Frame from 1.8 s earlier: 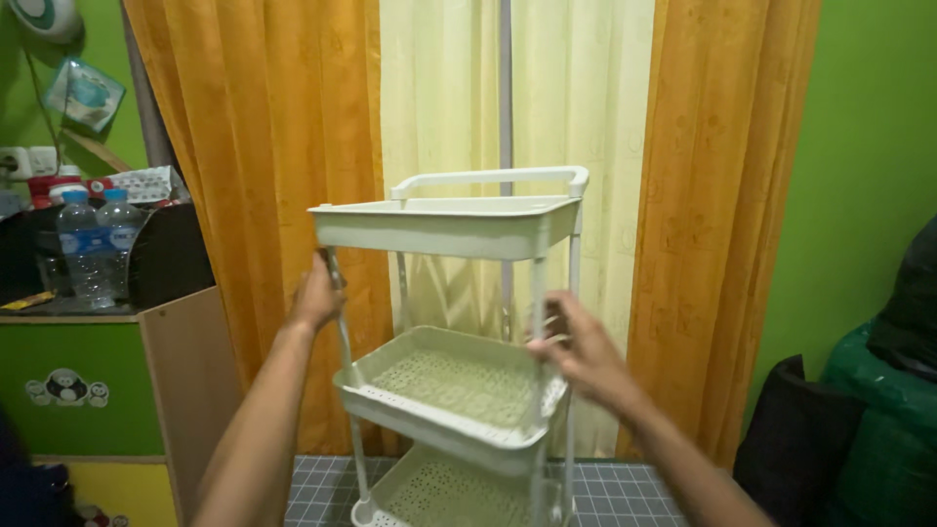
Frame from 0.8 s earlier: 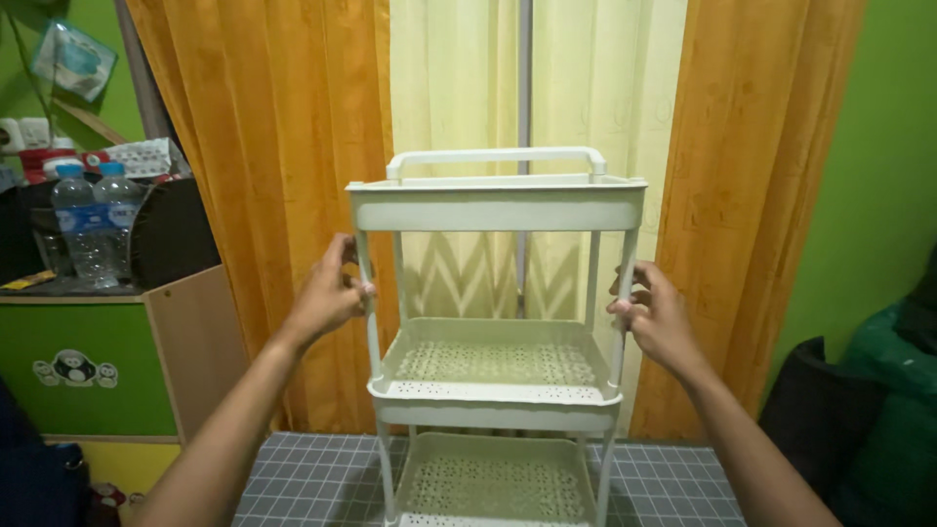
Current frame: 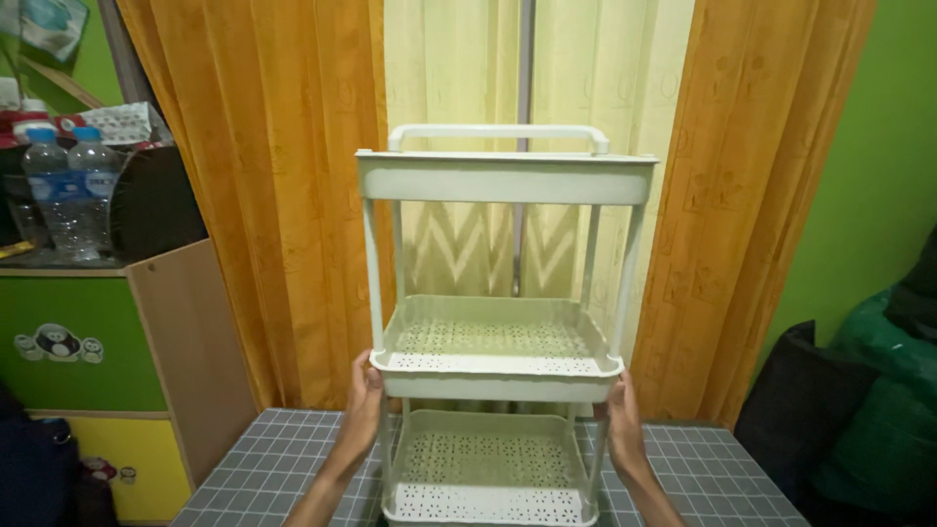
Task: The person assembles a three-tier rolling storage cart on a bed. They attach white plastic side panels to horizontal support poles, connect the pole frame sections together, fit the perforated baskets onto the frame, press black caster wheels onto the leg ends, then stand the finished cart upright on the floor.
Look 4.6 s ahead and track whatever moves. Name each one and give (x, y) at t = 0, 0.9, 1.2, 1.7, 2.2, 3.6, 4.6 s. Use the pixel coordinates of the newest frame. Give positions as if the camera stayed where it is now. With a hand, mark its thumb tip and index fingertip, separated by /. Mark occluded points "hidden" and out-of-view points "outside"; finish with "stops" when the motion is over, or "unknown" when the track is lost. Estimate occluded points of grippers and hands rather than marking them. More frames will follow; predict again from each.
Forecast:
white three-tier rolling cart: (495, 348) (485, 333) (486, 328) (485, 328) (487, 322) (493, 339) (506, 337)
left hand: (371, 365)/(377, 348) (389, 305)/(377, 296) (389, 303)/(375, 296) (388, 313)/(368, 301) (383, 342)/(368, 329) (415, 395)/(402, 386) (424, 317)/(423, 309)
right hand: (622, 379)/(610, 360) (595, 317)/(589, 308) (594, 313)/(588, 305) (592, 324)/(602, 304) (591, 354)/(605, 344) (604, 357)/(615, 354) (525, 411)/(550, 395)

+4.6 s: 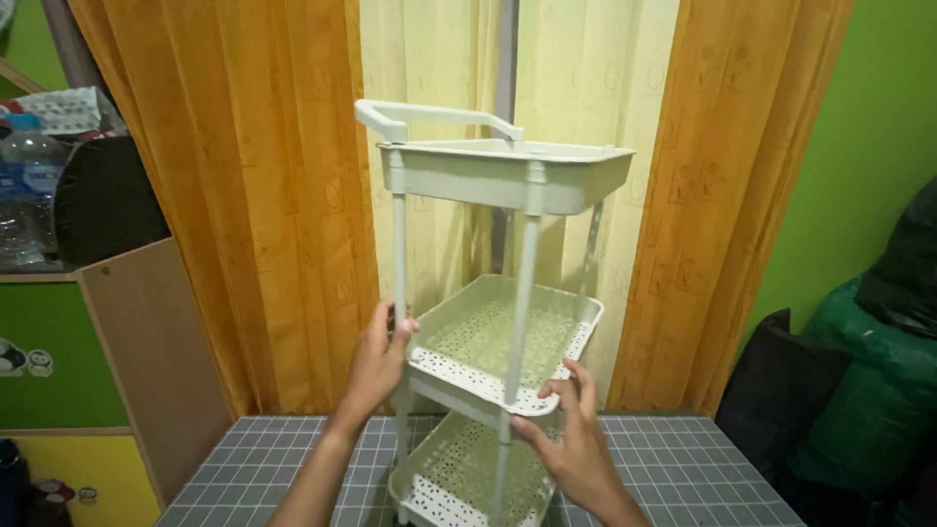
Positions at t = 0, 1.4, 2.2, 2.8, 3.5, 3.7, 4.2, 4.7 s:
white three-tier rolling cart: (495, 340) (495, 350) (475, 345) (467, 341) (454, 340) stops
left hand: (408, 320)/(407, 311) (445, 365)/(443, 355) (363, 312)/(351, 297) (396, 338)/(384, 305) (345, 335)/(326, 335) (346, 341)/(328, 344) (416, 439)/(408, 411) (468, 519)/(463, 460)
right hand: (516, 416)/(541, 398) (582, 406)/(583, 388) (459, 427)/(456, 396) (567, 282)/(565, 279) (568, 318)/(564, 317) (569, 322)/(565, 317) (537, 430)/(546, 388) outside/(470, 473)

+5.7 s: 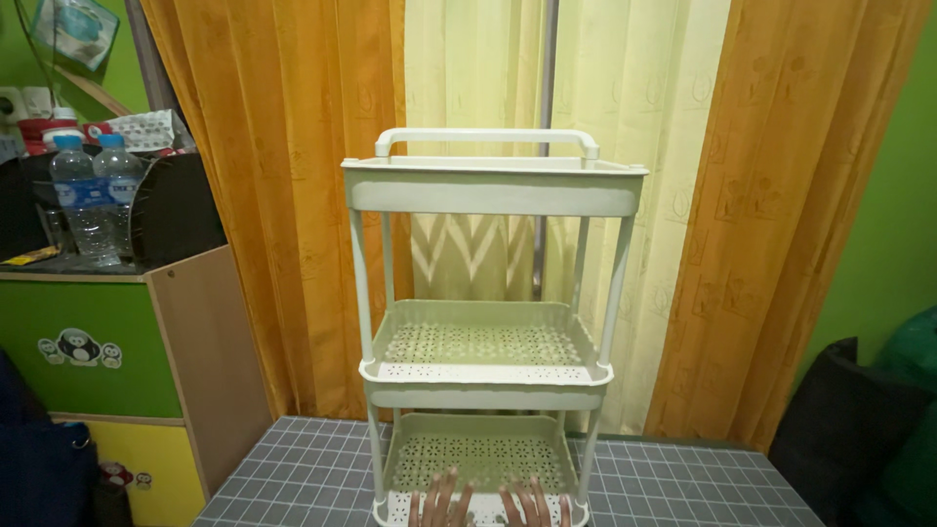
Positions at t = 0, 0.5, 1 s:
left hand: (496, 493)/(489, 441) (478, 505)/(476, 450) outside/(478, 467)
right hand: (483, 506)/(491, 463) (489, 524)/(497, 463) outside/(501, 476)

